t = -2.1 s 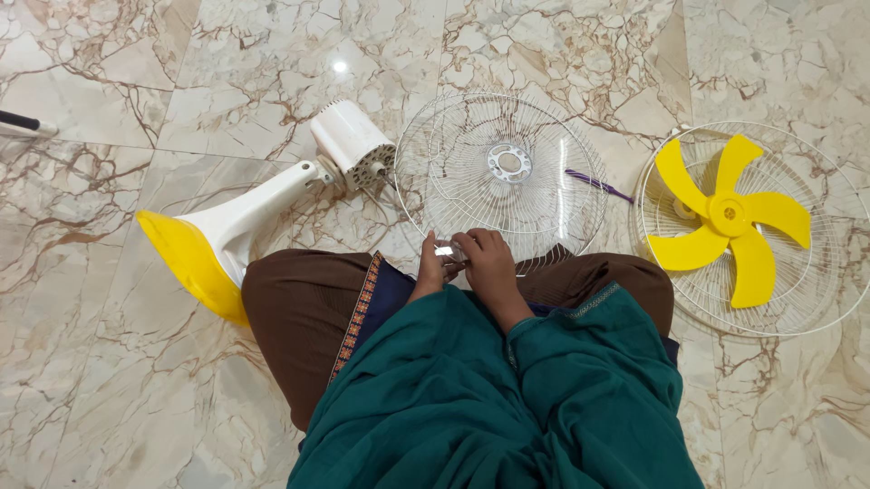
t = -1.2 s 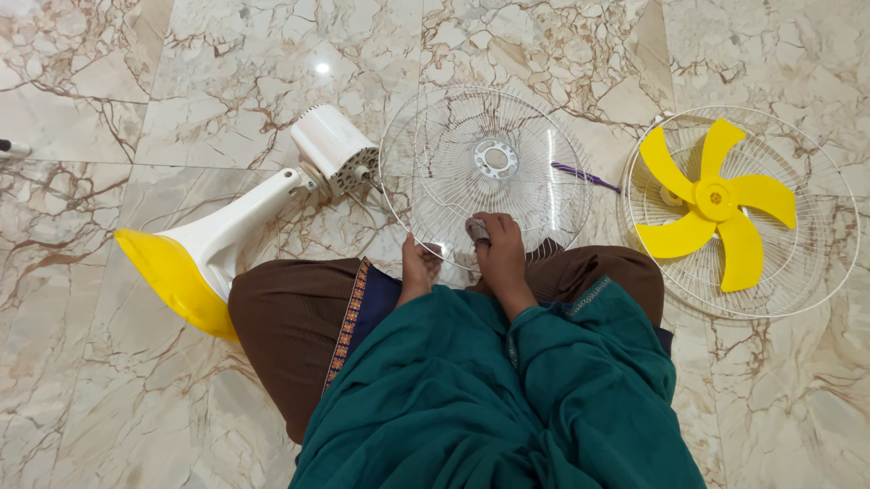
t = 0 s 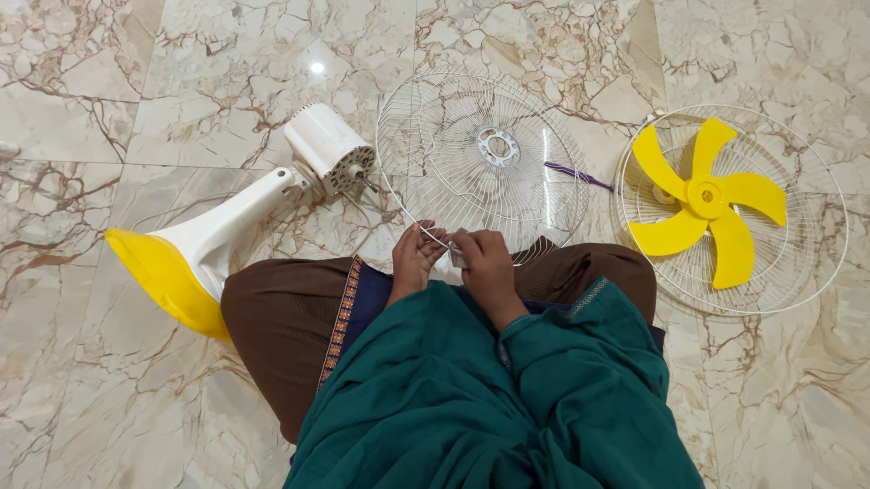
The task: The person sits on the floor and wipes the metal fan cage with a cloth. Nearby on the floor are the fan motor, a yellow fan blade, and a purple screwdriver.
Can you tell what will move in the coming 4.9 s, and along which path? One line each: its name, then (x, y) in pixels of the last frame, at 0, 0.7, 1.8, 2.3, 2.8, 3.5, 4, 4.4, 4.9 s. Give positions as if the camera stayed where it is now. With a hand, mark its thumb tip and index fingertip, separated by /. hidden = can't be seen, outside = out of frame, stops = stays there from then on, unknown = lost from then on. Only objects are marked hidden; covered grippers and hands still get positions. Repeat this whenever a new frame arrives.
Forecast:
white wire fan cage with open hub: (483, 166) (481, 173) (482, 174) (488, 164) (461, 164) (441, 154) (478, 173) (477, 156) (453, 157)
small grey cloth: (455, 247) (444, 252) (475, 226) (468, 219) (411, 223) (386, 214) (456, 224) (482, 213) (462, 222)
left hand: (413, 227)/(430, 224) (410, 230)/(428, 230) (422, 230)/(436, 244) (427, 224)/(440, 231) (379, 225)/(386, 213) (340, 186)/(362, 193) (413, 219)/(431, 234) (433, 217)/(452, 229) (429, 241)/(432, 240)
right hand: (463, 254)/(454, 235) (454, 254)/(441, 235) (478, 235)/(477, 212) (473, 232)/(469, 206) (414, 233)/(414, 208) (389, 225)/(384, 200) (458, 230)/(459, 212) (483, 222)/(485, 203) (463, 227)/(462, 211)

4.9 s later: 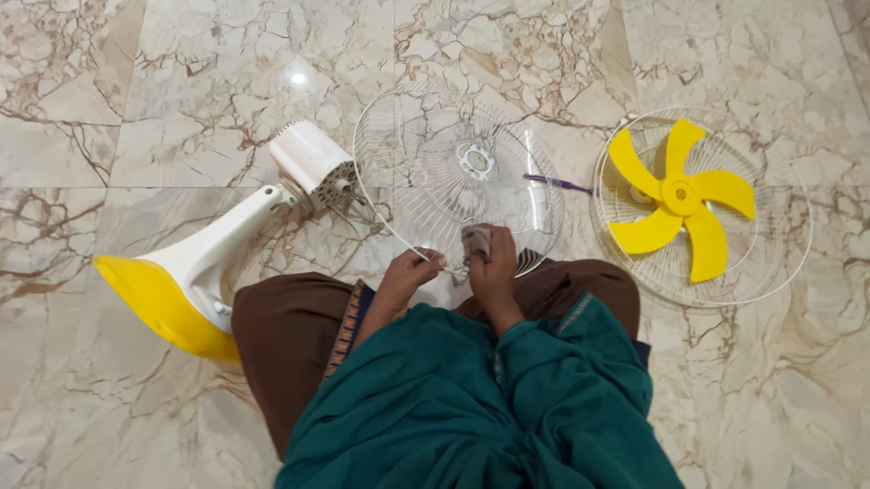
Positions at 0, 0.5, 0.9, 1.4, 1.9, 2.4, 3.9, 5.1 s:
white wire fan cage with open hub: (462, 177) (476, 186) (472, 186) (469, 184) (466, 184) (471, 180) (478, 181) (503, 187)
small grey cloth: (476, 242) (500, 242) (492, 243) (484, 246) (477, 252) (467, 266) (482, 260) (517, 247)
left hand: (439, 260)/(440, 258) (475, 323)/(465, 261) (459, 291)/(455, 266) (458, 284)/(452, 265) (453, 283)/(448, 264) (456, 282)/(452, 259) (461, 292)/(464, 259) (360, 439)/(390, 379)
right hand: (477, 246)/(476, 231) (499, 245)/(498, 231) (495, 248)/(493, 230) (485, 252)/(485, 234) (479, 260)/(477, 238) (466, 268)/(467, 250) (487, 272)/(485, 246) (515, 243)/(511, 233)

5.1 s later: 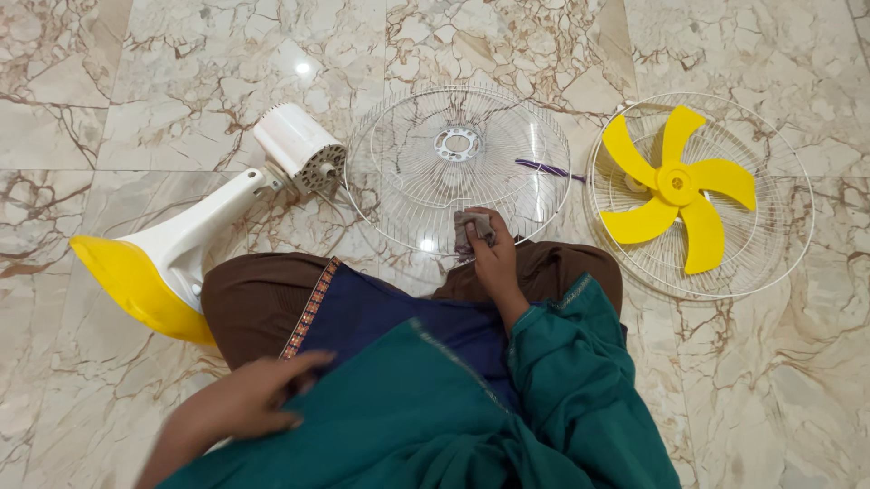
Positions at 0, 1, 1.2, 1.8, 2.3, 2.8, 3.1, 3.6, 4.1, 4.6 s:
white wire fan cage with open hub: (457, 166) (453, 171) (444, 170) (439, 169) stops
small grey cloth: (472, 230) (472, 225) (464, 227) (452, 238) (434, 245) (424, 258) (422, 262) (420, 252) (421, 239) (419, 238)
left hand: (293, 418)/(331, 360) (335, 243)/(334, 242) (389, 238)/(406, 244) (379, 233)/(400, 225) (385, 234)/(403, 226) (386, 235)/(401, 228) (392, 237)/(402, 226) (396, 237)/(405, 230) stops
right hand: (469, 225)/(466, 214) (477, 213)/(473, 204) (466, 215)/(463, 209) (456, 245)/(449, 227) (444, 252)/(429, 230) (424, 268)/(419, 250) (423, 265)/(418, 254) (429, 259)/(417, 239) (428, 247)/(416, 224) (419, 254)/(414, 229)

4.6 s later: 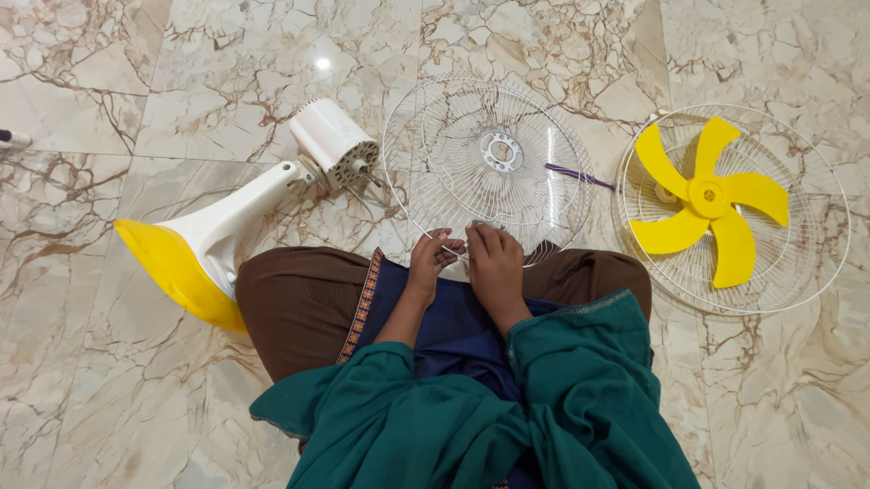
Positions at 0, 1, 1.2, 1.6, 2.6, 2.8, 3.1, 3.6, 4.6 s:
small grey cloth: (473, 235) (465, 249) (465, 251) (458, 254) (469, 250) (485, 236) (478, 235) (468, 248) (451, 262)
left hand: (440, 236)/(449, 231) (439, 235)/(447, 232) (439, 235)/(447, 230) (437, 234)/(447, 230) (443, 237)/(454, 235) (447, 239)/(457, 238) (439, 238)/(460, 245) stops
right hand: (471, 251)/(469, 226) (473, 256)/(463, 240) (468, 259)/(459, 245) (464, 263)/(455, 251) (478, 254)/(466, 240) (487, 239)/(481, 225) (482, 241)/(474, 228) (474, 258)/(464, 241) (459, 274)/(446, 256)

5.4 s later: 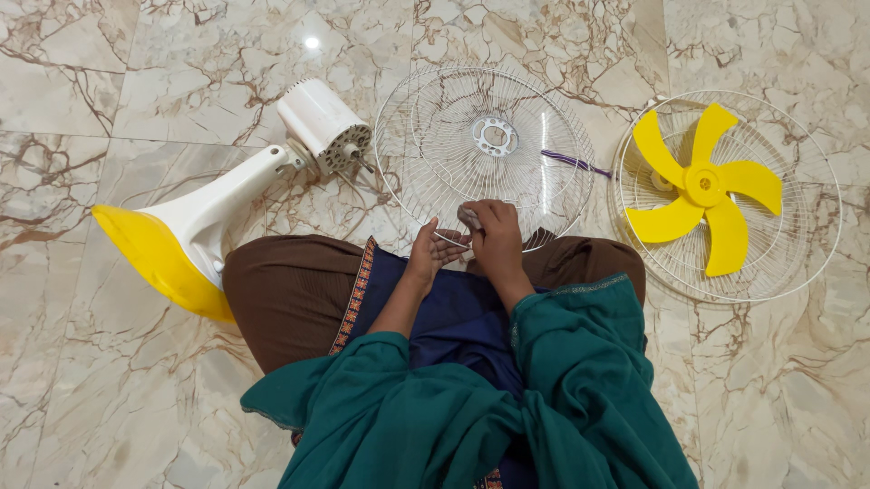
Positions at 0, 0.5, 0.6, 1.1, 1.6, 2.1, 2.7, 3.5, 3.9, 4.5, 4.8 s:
small grey cloth: (469, 217) (470, 217) (468, 219) (462, 225) (460, 235) (454, 249) (460, 240) (473, 223) (464, 238) (451, 239) (457, 238)
left hand: (432, 221)/(460, 236) (431, 221)/(458, 238) (431, 222)/(458, 239) (404, 218)/(426, 226) (403, 218)/(417, 211) (405, 218)/(418, 208) (410, 219)/(423, 210) (434, 222)/(449, 229) stops
right hand: (476, 227)/(467, 205) (475, 227)/(468, 204) (476, 230)/(468, 207) (470, 233)/(463, 214) (465, 243)/(460, 223) (456, 256)/(449, 243) (462, 250)/(456, 228) (479, 234)/(469, 208) (470, 248)/(457, 223) (459, 252)/(446, 232) (466, 248)/(455, 228)

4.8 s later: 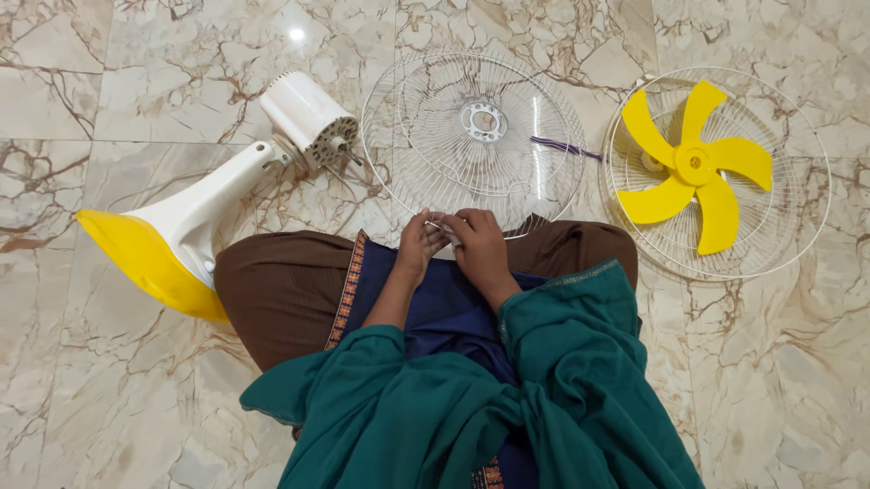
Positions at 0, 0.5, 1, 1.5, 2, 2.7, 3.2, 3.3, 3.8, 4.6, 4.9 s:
small grey cloth: (447, 230) (455, 219) (451, 216) (441, 233) (445, 231) (459, 211) (457, 213) (457, 212) (452, 224) (439, 235) (443, 227)
left hand: (423, 212)/(442, 216) (427, 214)/(444, 220) (418, 213)/(418, 211) (403, 208)/(429, 216) (408, 209)/(432, 216) (418, 212)/(438, 220) (420, 212)/(421, 210) (417, 211)/(425, 212) (401, 208)/(430, 212) (399, 211)/(429, 213) (399, 212)/(420, 215)
right hand: (457, 240)/(445, 219) (466, 225)/(453, 205) (453, 218)/(448, 203) (450, 240)/(437, 224) (454, 239)/(438, 221) (468, 217)/(455, 199) (466, 217)/(453, 197) (466, 220)/(453, 198) (460, 234)/(448, 211) (444, 245)/(435, 225) (452, 233)/(439, 215)

